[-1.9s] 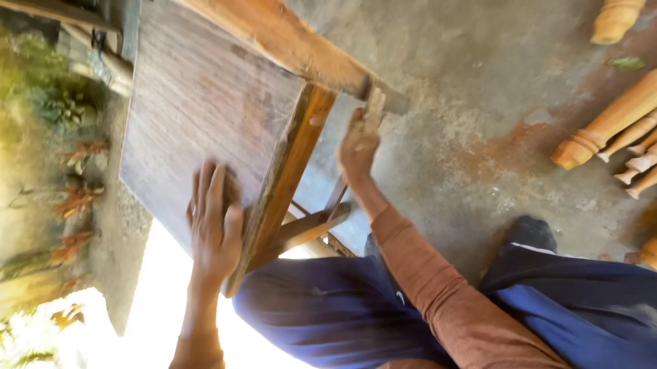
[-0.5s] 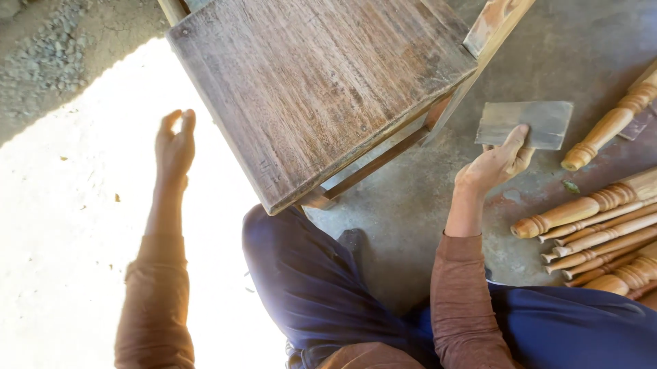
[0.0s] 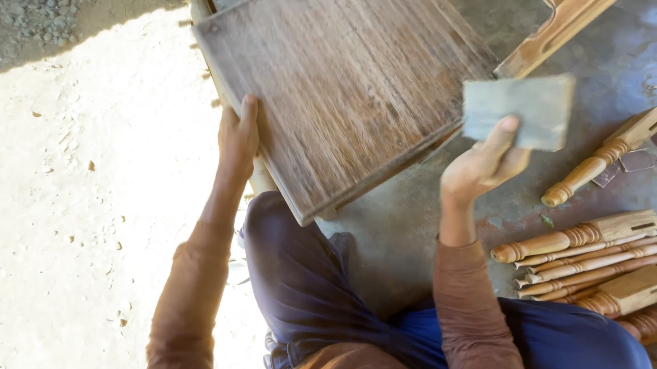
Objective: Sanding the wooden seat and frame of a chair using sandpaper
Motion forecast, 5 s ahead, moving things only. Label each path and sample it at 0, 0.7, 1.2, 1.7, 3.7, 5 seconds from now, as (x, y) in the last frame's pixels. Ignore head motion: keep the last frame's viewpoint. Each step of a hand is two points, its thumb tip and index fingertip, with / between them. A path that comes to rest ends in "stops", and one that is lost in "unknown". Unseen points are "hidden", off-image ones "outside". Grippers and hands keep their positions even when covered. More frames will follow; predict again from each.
folded grey sandpaper: (517, 113) (607, 104) (620, 107) (636, 114) outside (593, 108)
left hand: (249, 96)/(253, 115) (415, 130)/(418, 80) (252, 24)/(229, 35) (475, 110)/(475, 59) (205, 76)/(184, 71) (406, 199)/(390, 135)
right hand: (514, 122)/(521, 105) (633, 117)/(626, 91) (634, 119)/(625, 112) (638, 116)/(640, 148) outside (605, 105)/(609, 122)

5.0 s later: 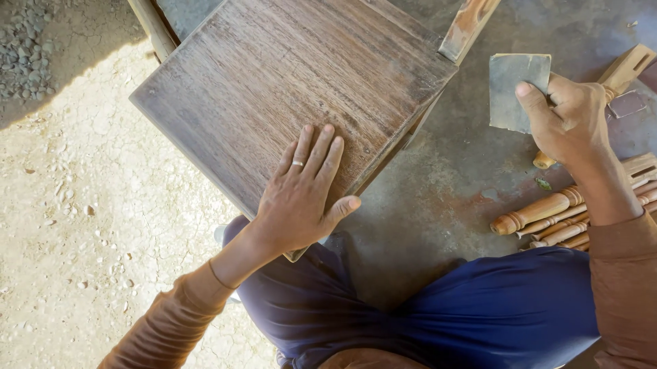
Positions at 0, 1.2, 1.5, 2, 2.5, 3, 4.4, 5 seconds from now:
folded grey sandpaper: (518, 92) (513, 96) (510, 98) (374, 132) (400, 120) (417, 141) (380, 140) (254, 85)
left hand: (356, 200)/(336, 138) (301, 267)/(273, 210) (300, 239)/(269, 186) (327, 212)/(300, 155) (337, 213)/(319, 166) (398, 173)/(394, 128) (380, 169)/(366, 115) (286, 121)/(273, 74)
right hand: (527, 88)/(532, 103) (518, 91)/(513, 97) (514, 92)/(511, 95) (397, 154)/(378, 125) (414, 137)/(400, 104) (437, 123)/(411, 127) (432, 124)/(430, 105) (433, 135)/(430, 108)

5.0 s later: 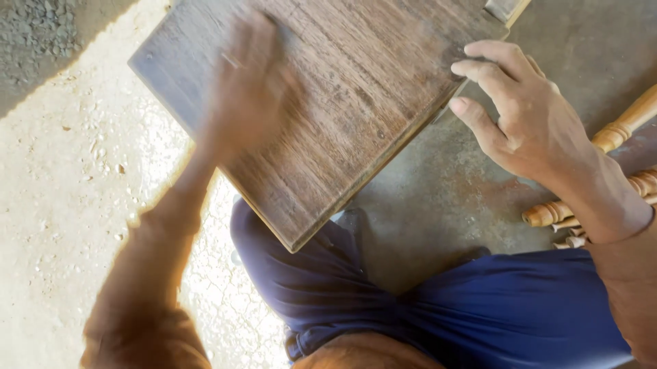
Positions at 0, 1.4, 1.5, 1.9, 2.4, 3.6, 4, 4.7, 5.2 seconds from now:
folded grey sandpaper: (262, 46) (230, 72) (338, 150) (196, 31) (267, 1) (470, 39) outside outside (438, 92)
left hand: (297, 87)/(283, 32) (273, 105)/(240, 52) (339, 187)/(323, 114) (245, 55)/(205, 4) (310, 29)/outside (459, 77)/outside (438, 32)/outside (402, 46)/outside (427, 125)/(447, 58)
right hand: (461, 104)/(462, 70) (465, 96)/(464, 64) (468, 87)/(466, 57) (473, 94)/(475, 61) (509, 88)/(501, 72) (598, 76)/(566, 87) (600, 73)/(570, 84) (584, 98)/(563, 103) (569, 88)/(550, 100)

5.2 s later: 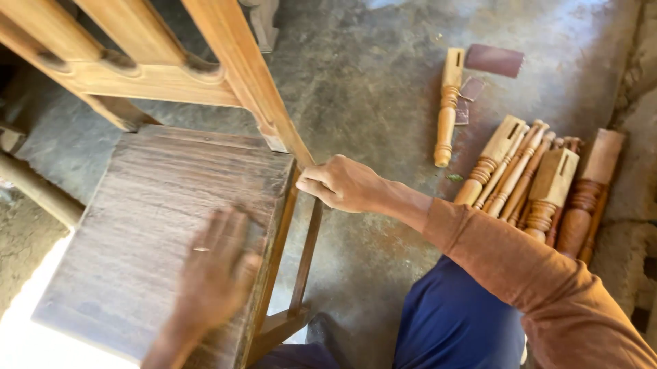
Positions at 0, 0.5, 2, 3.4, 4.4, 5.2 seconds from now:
folded grey sandpaper: (242, 232) (243, 245) (91, 204) (115, 284) (140, 251) (208, 239)
left hand: (250, 255)/(234, 210) (260, 268)/(238, 222) (135, 190)/(100, 181) (160, 298)/(125, 265) (174, 266)/(134, 234) (229, 266)/(212, 216)
right hand: (304, 184)/(309, 191) (307, 195)/(318, 201) (324, 198)/(326, 182) (324, 192)/(331, 184) (318, 193)/(323, 184) (334, 187)/(338, 171)

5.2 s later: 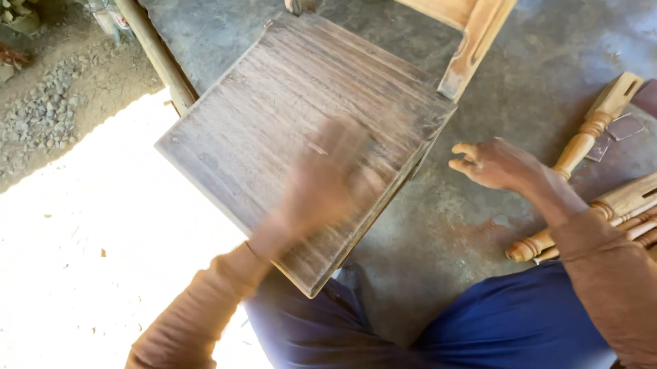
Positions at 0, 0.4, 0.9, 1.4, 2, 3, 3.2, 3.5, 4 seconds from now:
folded grey sandpaper: (349, 144) (231, 70) (308, 51) (427, 132) (443, 110) (345, 133) (290, 108) (241, 91) (233, 92)
left hand: (362, 174)/(356, 127) (267, 75)/(234, 50) (333, 76)/(328, 47) (435, 185)/(433, 119) (459, 164)/(451, 93) (362, 156)/(343, 105) (310, 125)/(286, 83) (266, 98)/(232, 68) (257, 94)/(225, 71)
right hand: (455, 160)/(459, 150) (459, 162)/(464, 149) (466, 163)/(467, 153) (470, 159)/(470, 151) (463, 156)/(465, 149) (470, 154)/(473, 148) (464, 154)/(465, 146) (457, 156)/(458, 148) (454, 157)/(457, 151)

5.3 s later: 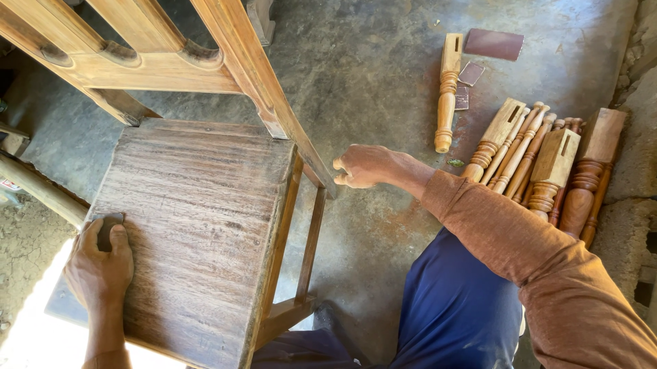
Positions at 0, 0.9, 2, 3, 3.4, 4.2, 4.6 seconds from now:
wooden chair: (190, 215) (190, 215) (190, 215) (190, 215) (206, 223) (193, 221) (199, 187)
folded grey sandpaper: (107, 231) (109, 233) (117, 261) (229, 363) (222, 263) (195, 263) (251, 149)
left hand: (114, 229)/(99, 223) (129, 230)/(96, 221) (152, 265)/(119, 247) (241, 357)/(226, 354) (100, 268)/(81, 277) (68, 274)/(70, 281) (112, 275)/(85, 287)
right hand: (339, 179)/(346, 173) (339, 180)/(340, 170) (340, 178)/(342, 169) outside/(217, 348) (249, 276)/(244, 273) (217, 272)/(217, 266) (271, 170)/(278, 176)

